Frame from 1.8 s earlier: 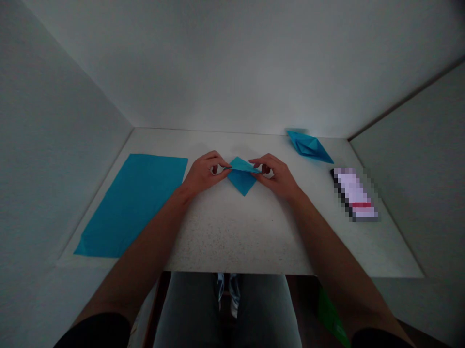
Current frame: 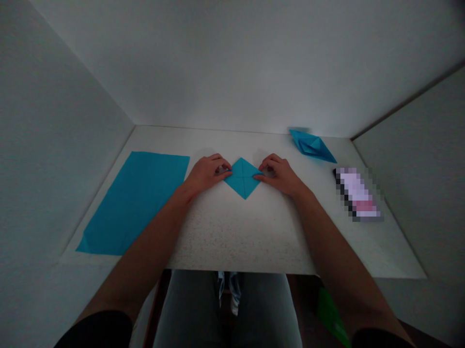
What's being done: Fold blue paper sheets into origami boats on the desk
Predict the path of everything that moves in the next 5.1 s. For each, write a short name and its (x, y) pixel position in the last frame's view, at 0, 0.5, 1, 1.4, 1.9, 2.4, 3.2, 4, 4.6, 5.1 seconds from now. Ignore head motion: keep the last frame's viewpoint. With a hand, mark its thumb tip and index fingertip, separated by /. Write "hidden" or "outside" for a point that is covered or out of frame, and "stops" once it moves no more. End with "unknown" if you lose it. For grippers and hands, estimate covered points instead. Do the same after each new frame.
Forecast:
blue origami paper boat: (243, 178) (249, 170) (247, 163) (243, 160) (243, 164) (240, 162) (241, 162) (246, 155) stops
left hand: (231, 173)/(230, 171) (231, 170)/(229, 160) (229, 160)/(225, 155) (227, 158)/(229, 151) (229, 158)/(226, 158) (224, 150)/(220, 149) (225, 150)/(223, 150) (226, 155)/(225, 150) stops
right hand: (254, 177)/(259, 172) (261, 167)/(264, 164) (263, 163)/(266, 150) (258, 169)/(257, 154) (261, 162)/(263, 158) (261, 162)/(263, 158) (262, 162)/(262, 158) (267, 156)/(266, 156) stops

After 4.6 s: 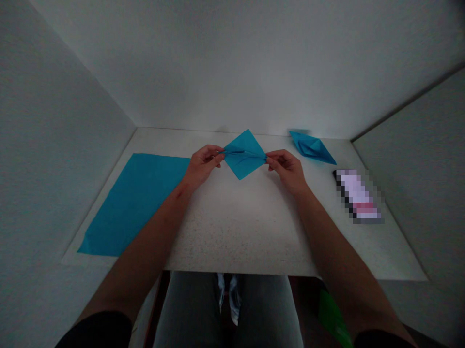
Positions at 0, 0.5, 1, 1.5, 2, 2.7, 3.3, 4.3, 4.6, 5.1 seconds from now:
blue origami paper boat: (244, 155) (244, 155) (243, 159) (243, 155) (247, 152) (246, 150) (246, 154) (246, 175) (248, 180) (246, 171)
left hand: (226, 156)/(222, 152) (226, 157)/(223, 153) (224, 152)/(222, 153) (223, 154)/(224, 152) (230, 159)/(223, 161) (227, 154)/(226, 156) (228, 155)/(225, 153) (239, 179)/(237, 151) (239, 173)/(232, 174) (237, 167)/(228, 172)
right hand: (266, 161)/(266, 157) (264, 161)/(265, 158) (263, 162)/(264, 157) (263, 163)/(265, 160) (267, 159)/(270, 159) (265, 160)/(265, 155) (265, 160)/(264, 155) (250, 179)/(252, 147) (250, 180)/(251, 147) (255, 170)/(257, 148)

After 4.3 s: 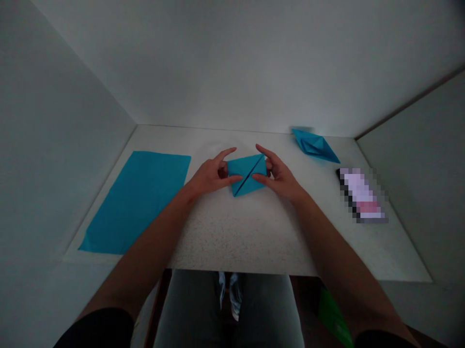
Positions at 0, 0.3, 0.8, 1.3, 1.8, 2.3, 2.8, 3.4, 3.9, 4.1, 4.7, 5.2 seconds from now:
blue origami paper boat: (248, 174) (249, 178) (248, 169) (244, 168) (247, 176) (245, 179) (247, 174) (245, 174) (243, 171) (246, 161) (240, 179) (242, 157)
left hand: (240, 178)/(238, 150) (240, 171)/(233, 173) (238, 165)/(229, 170) (239, 167)/(233, 168) (243, 173)/(236, 162) (245, 176)/(241, 170) (246, 179)/(245, 163) (241, 177)/(245, 160) (233, 168)/(241, 162) (234, 161)/(239, 161) (241, 166)/(239, 167) (217, 144)/(214, 148)
right hand: (252, 178)/(253, 145) (252, 178)/(253, 145) (257, 168)/(258, 146) (254, 170)/(256, 153) (247, 187)/(238, 165) (246, 182)/(241, 158) (243, 188)/(241, 163) (244, 187)/(247, 149) (253, 168)/(246, 161) (256, 165)/(251, 164) (246, 175)/(248, 175) (264, 155)/(267, 159)

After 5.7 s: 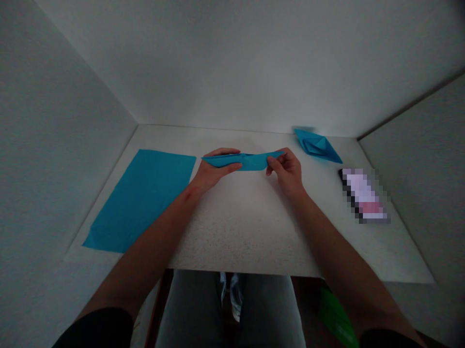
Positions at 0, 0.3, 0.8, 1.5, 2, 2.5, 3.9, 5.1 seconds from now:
blue origami paper boat: (246, 161) (248, 165) (245, 156) (296, 146) (313, 149) stops
blue paper sheet: (142, 198) (142, 198) (142, 198) (142, 198) (142, 198) (185, 212) (215, 208) (248, 198)
left hand: (242, 164)/(236, 152) (239, 157)/(232, 165) (216, 140)/(223, 148) (222, 147)/(226, 144) (203, 171)/(204, 161) (167, 278)/(187, 242) (182, 224)/(184, 219) (236, 221)/(234, 209)
right hand: (266, 159)/(273, 161) (262, 161)/(264, 170) (268, 161)/(266, 153) (311, 164)/(309, 163) (328, 217)/(323, 209) (322, 234)/(314, 222) (262, 232)/(255, 212) (259, 242)/(262, 223)

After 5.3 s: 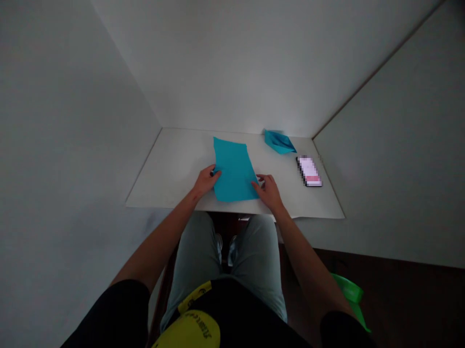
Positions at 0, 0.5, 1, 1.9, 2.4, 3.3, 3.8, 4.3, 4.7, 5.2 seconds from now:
blue paper sheet: (235, 171) (238, 153) (235, 150) (236, 161) (233, 154) (236, 152) (238, 149) (234, 153) stops
left hand: (221, 171)/(223, 169) (226, 152)/(226, 151) (222, 150)/(222, 147) (222, 149)/(219, 148) (217, 144)/(211, 140) (224, 150)/(223, 143) (221, 144)/(218, 143) (225, 150)/(219, 139) (222, 146)/(220, 145) (219, 143)/(218, 145)
right hand: (252, 181)/(255, 175) (252, 150)/(254, 145) (250, 150)/(250, 146) (251, 148)/(251, 142) (248, 151)/(249, 146) (243, 159)/(241, 156) (252, 144)/(255, 146) (246, 148)/(249, 142) (245, 149)/(246, 144) (248, 147)/(244, 147)

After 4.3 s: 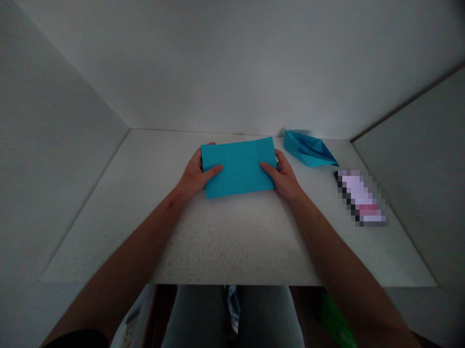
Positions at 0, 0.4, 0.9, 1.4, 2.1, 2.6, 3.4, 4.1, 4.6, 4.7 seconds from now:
blue paper sheet: (239, 168) (239, 167) (236, 165) (239, 167) (239, 165) (243, 185) (244, 176) (243, 189) (244, 192) (244, 193)
left hand: (225, 167)/(215, 147) (219, 159)/(217, 155) (215, 155)/(213, 156) (212, 153)/(218, 159) (216, 177)/(223, 177) (220, 185)/(220, 189) (222, 194)/(235, 178) (233, 191)/(227, 174) (232, 195)/(232, 192) (232, 195)/(231, 194)
right hand: (262, 163)/(263, 150) (260, 165)/(259, 154) (265, 161)/(256, 158) (270, 159)/(262, 158) (263, 182)/(260, 180) (266, 184)/(260, 181) (255, 179)/(260, 160) (246, 194)/(250, 165) (252, 190)/(255, 188) (252, 190)/(253, 186)

